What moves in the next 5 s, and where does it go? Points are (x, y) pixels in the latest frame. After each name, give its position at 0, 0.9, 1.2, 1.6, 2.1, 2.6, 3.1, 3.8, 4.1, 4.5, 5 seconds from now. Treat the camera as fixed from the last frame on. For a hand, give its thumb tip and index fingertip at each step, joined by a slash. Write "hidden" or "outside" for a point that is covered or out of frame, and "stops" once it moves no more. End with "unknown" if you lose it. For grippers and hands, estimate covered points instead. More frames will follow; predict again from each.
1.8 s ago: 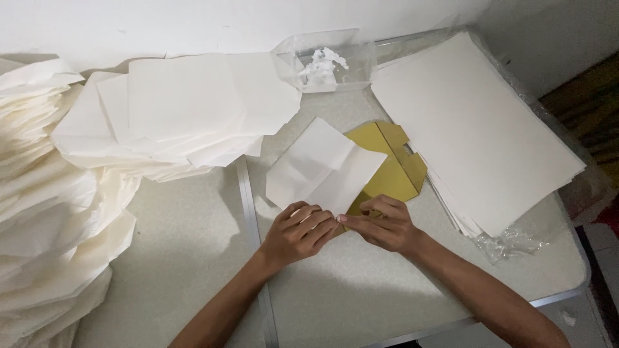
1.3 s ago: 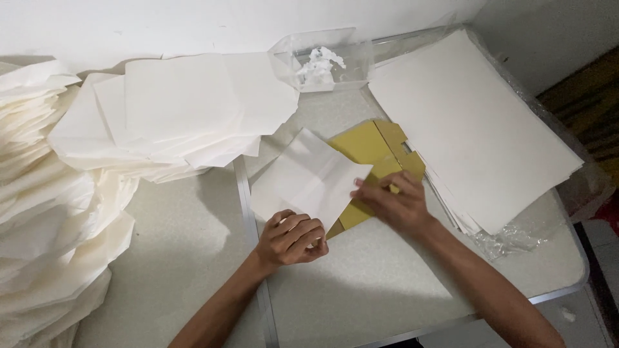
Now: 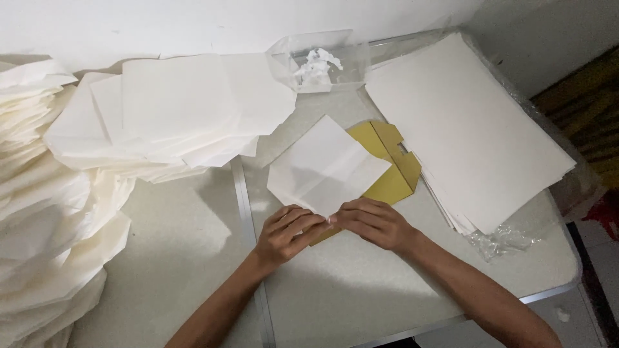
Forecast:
folded white paper bag: (326, 169) (329, 171) (333, 174) (335, 169) (332, 171) (335, 167) (326, 169) (345, 168) (367, 151) (336, 164) (333, 164)
left hand: (326, 220)/(328, 224) (327, 222)/(326, 226) (326, 230)/(323, 229) (318, 223)/(316, 225) (323, 228)/(327, 229) (322, 215)/(322, 218) (324, 220)/(327, 226) (312, 208)/(311, 212) (297, 198)/(298, 202) (303, 202)/(305, 203) (323, 214)/(323, 217)
right hand: (341, 226)/(330, 221) (341, 229)/(332, 228) (348, 234)/(334, 233) (348, 224)/(340, 224) (342, 230)/(333, 230) (358, 212)/(351, 210) (333, 231)/(329, 231) (359, 221)/(358, 224) (390, 186)/(387, 195) (371, 191)/(370, 197) (336, 220)/(329, 216)

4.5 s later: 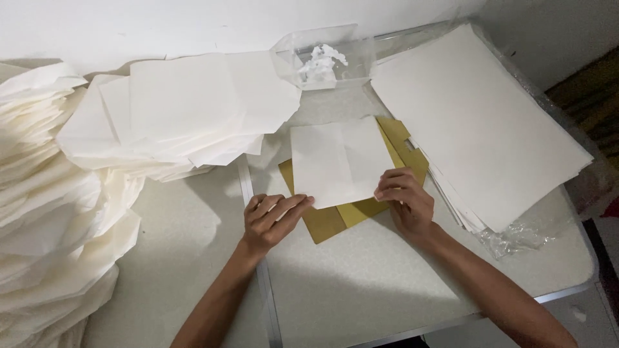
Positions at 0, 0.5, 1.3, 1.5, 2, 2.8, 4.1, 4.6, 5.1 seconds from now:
folded white paper bag: (340, 162) (337, 162) (346, 169) (336, 181) (345, 187) (346, 244) (339, 248) (341, 255) (344, 260)
yellow cardboard template: (348, 212) (348, 212) (348, 212) (348, 212) (348, 212) (351, 165) (338, 179) stops
left hand: (308, 201)/(309, 202) (327, 213)/(327, 216) (316, 212)/(317, 212) (304, 212)/(312, 206) (301, 234)/(320, 209) (328, 218)/(320, 202) (322, 205)/(325, 183) (326, 207)/(329, 204) (330, 208)/(328, 208)
right hand: (376, 189)/(375, 196) (340, 219)/(333, 214) (355, 222)/(354, 227) (374, 229)/(382, 232) (392, 156)/(408, 144) (354, 193)/(349, 165) (348, 199)/(349, 159) (347, 198)/(348, 163) (345, 201)/(343, 169)

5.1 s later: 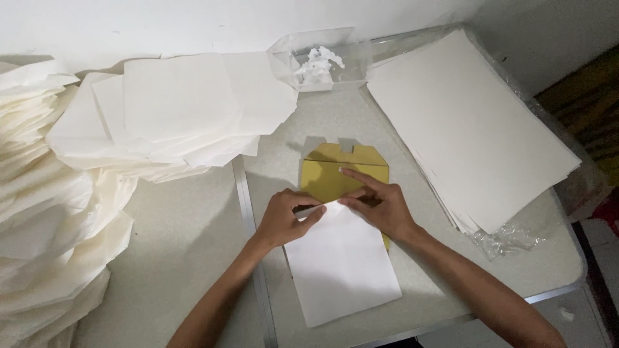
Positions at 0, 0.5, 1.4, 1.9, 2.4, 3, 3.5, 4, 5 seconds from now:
folded white paper bag: (341, 261) (336, 259) (362, 220) (365, 214) (359, 201) (365, 182) (346, 174) (344, 174) (342, 184)
yellow cardboard template: (337, 184) (337, 184) (337, 184) (337, 184) (364, 256) (371, 249) (353, 246) (345, 249) (337, 245)
left hand: (327, 209)/(326, 209) (322, 201)/(321, 209) (315, 198)/(324, 180) (312, 203)/(324, 171) (319, 207)/(311, 179) (314, 198)/(313, 175) (299, 185)/(293, 165) (321, 203)/(283, 151) (320, 193)/(284, 155)
right hand: (342, 202)/(340, 170) (344, 216)/(338, 166) (340, 212)/(331, 192) (327, 247)/(312, 213) (371, 171)/(376, 136) (340, 214)/(327, 185) (331, 232)/(310, 212) (332, 235)/(320, 213) (329, 246)/(311, 237)

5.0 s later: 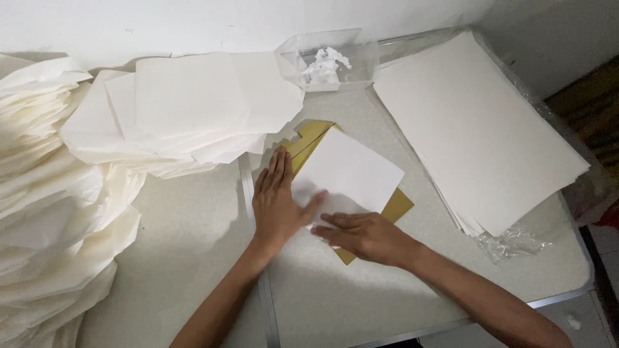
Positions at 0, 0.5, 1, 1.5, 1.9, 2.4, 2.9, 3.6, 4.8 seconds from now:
folded white paper bag: (346, 184) (341, 182) (350, 162) (348, 171) (353, 177) (358, 182) (357, 183) (355, 189) (357, 197)
yellow cardboard template: (392, 205) (392, 205) (392, 205) (392, 205) (392, 205) (392, 205) (392, 205) (341, 256) (349, 265)
left hand: (324, 192)/(289, 155) (294, 174)/(284, 155) (317, 188)/(297, 153) (294, 175)/(293, 153) (304, 184)/(294, 151) (318, 193)/(292, 148) (319, 191)/(292, 152) (325, 195)/(293, 151) (305, 178)/(285, 156)
right hand: (332, 245)/(315, 235) (329, 244)/(314, 232) (336, 218)/(324, 187) (334, 239)/(311, 211) (339, 225)/(315, 208) (334, 226)/(315, 200) (338, 232)/(308, 217) (341, 241)/(308, 228) (344, 242)/(310, 236)

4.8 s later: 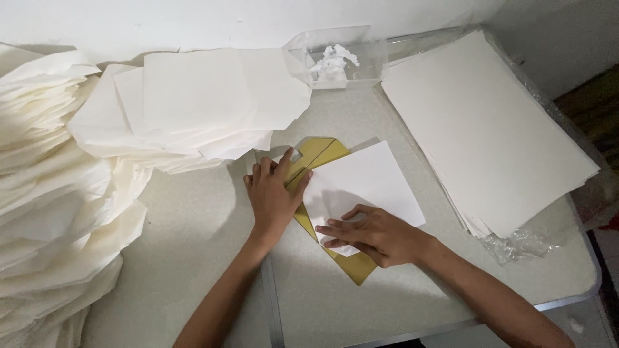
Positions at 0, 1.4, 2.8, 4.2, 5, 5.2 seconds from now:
folded white paper bag: (363, 195) (365, 187) (365, 194) (362, 181) (347, 150) (359, 145)
yellow cardboard template: (354, 264) (350, 255) (350, 255) (350, 255) (350, 255) (336, 218)
left hand: (310, 175)/(291, 153) (312, 180)/(297, 151) (324, 193)/(298, 152) (317, 182)/(297, 153) (309, 184)/(287, 142) (326, 216)/(302, 145)
right hand: (349, 240)/(315, 234) (345, 232)/(319, 219) (338, 243)/(320, 200) (342, 247)/(318, 215) (357, 201)/(342, 186) (360, 199)/(345, 178)

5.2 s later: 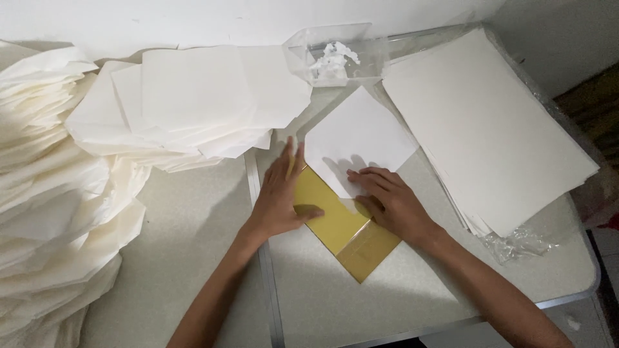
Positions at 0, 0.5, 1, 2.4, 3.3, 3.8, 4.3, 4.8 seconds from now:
folded white paper bag: (360, 143) (330, 168) (321, 167) (325, 158) (321, 158) (327, 145) (327, 146) (343, 150)
yellow cardboard template: (339, 217) (338, 237) (358, 216) stops
left hand: (327, 214)/(304, 143) (315, 194)/(321, 172) (343, 215)/(341, 173) (346, 229)/(338, 219) (346, 228)/(339, 220) (346, 224)/(350, 202) (341, 223)/(334, 206) (343, 227)/(348, 205)
right hand: (361, 198)/(346, 177) (352, 221)/(336, 213) (355, 208)/(351, 166) (369, 195)/(358, 179) (383, 167)/(379, 139) (371, 190)/(364, 167) (354, 204)/(341, 178) (356, 212)/(346, 179)

